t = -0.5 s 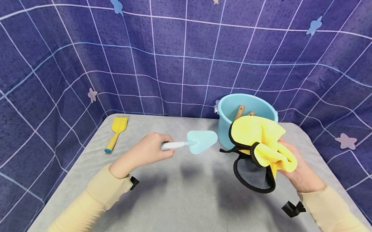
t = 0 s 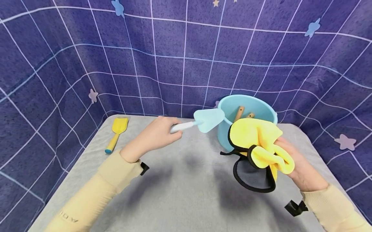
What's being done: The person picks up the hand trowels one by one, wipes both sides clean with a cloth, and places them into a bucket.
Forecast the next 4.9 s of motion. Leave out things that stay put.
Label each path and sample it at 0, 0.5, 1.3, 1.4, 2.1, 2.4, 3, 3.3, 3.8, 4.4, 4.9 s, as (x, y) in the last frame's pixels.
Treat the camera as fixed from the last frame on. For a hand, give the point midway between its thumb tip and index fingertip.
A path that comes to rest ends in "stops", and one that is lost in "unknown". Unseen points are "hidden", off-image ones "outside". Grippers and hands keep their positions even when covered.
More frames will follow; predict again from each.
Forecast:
light blue trowel with white handle: (196, 122) (209, 109) (229, 112) (231, 112) (235, 121) (230, 119) (230, 117) stops
left hand: (177, 131) (191, 114) (214, 112) (217, 112) (228, 115) (229, 113) (231, 114) (231, 115) (224, 111) (193, 119) (150, 129)

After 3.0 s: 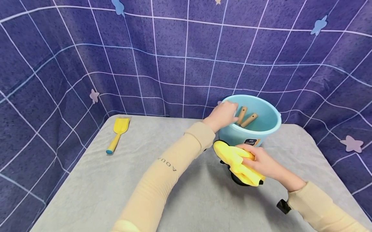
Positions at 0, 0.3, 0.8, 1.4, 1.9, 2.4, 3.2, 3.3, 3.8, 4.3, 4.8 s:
yellow cloth with black trim: (239, 163) (240, 163) (241, 161) (240, 158) (241, 154) (240, 156) (237, 158) (237, 158) (237, 159) (238, 158) (240, 157)
left hand: (234, 115) (233, 116) (226, 112) (195, 120) (151, 129) (125, 137) (114, 138) (114, 138) (113, 138) stops
right hand: (233, 156) (234, 156) (235, 155) (237, 154) (239, 154) (237, 157) (236, 161) (236, 161) (236, 162) (237, 161) (240, 159)

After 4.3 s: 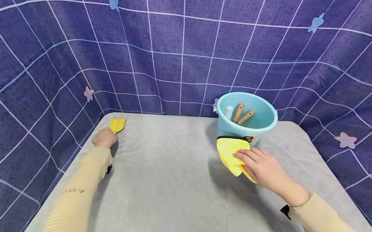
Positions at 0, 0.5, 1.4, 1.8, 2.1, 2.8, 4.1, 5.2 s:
yellow cloth with black trim: (235, 156) (237, 155) (239, 148) (238, 142) (236, 137) (226, 140) (223, 148) (233, 149)
yellow trowel with teal handle tip: (113, 132) (112, 133) (128, 131) (142, 133) (156, 137) (187, 150) (203, 158) (199, 158)
left hand: (107, 135) (106, 136) (122, 136) (133, 137) (146, 139) (172, 152) (188, 159) (185, 160)
right hand: (234, 158) (237, 157) (240, 150) (239, 144) (236, 138) (223, 141) (213, 154) (221, 156)

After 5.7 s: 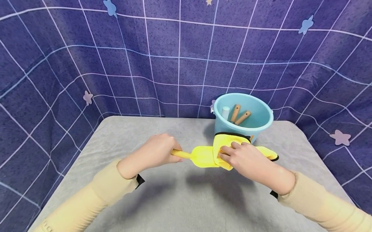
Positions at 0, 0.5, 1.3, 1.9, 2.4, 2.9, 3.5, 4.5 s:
yellow cloth with black trim: (235, 150) (238, 152) (235, 145) (226, 141) (221, 145) (221, 149) (226, 150) (234, 152)
yellow trowel with teal handle tip: (190, 156) (186, 156) (184, 154) (196, 156) (199, 154) (199, 156) (195, 157) (185, 156)
left hand: (177, 160) (173, 160) (171, 158) (183, 159) (189, 158) (189, 159) (183, 159) (172, 161)
right hand: (222, 157) (227, 156) (225, 147) (215, 143) (210, 150) (208, 155) (213, 156) (222, 157)

